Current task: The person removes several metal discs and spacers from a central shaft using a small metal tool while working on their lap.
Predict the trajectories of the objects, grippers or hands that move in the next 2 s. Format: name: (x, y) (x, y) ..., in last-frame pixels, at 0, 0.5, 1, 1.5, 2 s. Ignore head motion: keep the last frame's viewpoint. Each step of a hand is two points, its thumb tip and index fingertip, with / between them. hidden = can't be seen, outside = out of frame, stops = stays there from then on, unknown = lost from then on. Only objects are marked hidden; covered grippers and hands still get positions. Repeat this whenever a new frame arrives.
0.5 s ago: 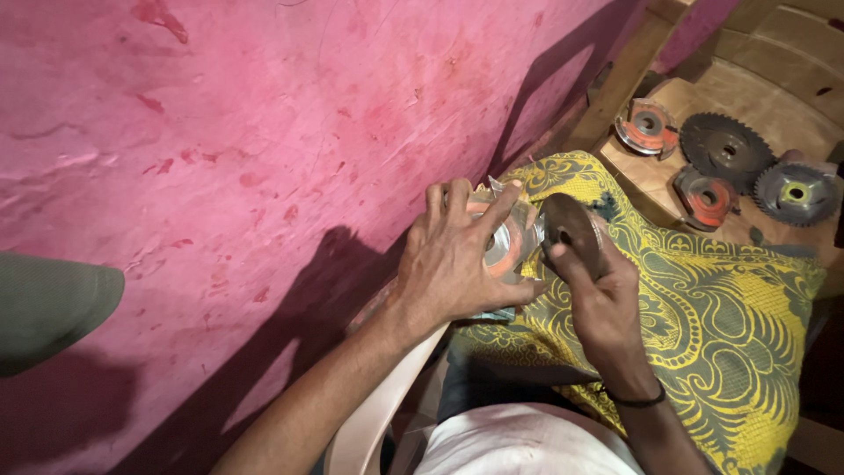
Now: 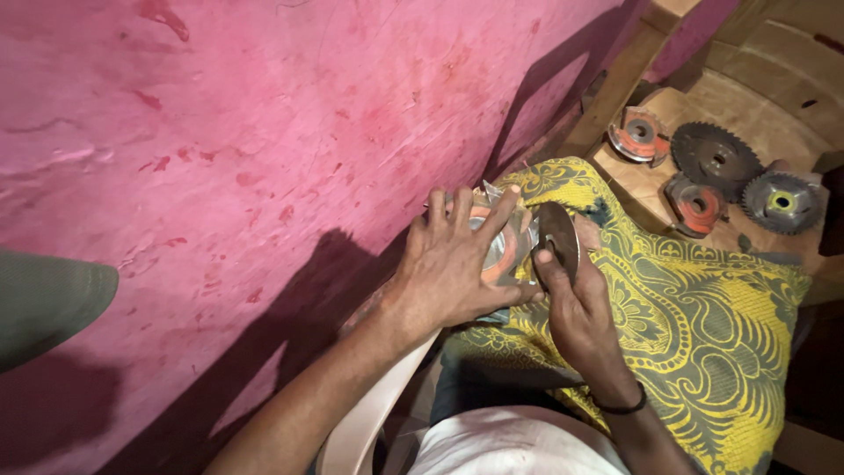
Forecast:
left hand: (534, 299)/(508, 189) (526, 306)/(510, 192) (527, 304)/(519, 217) (529, 302)/(518, 233) (516, 296)/(513, 232)
right hand: (542, 255)/(538, 223) (558, 260)/(546, 239) (551, 254)/(542, 236) (551, 255)/(542, 242) (549, 248)/(546, 228)

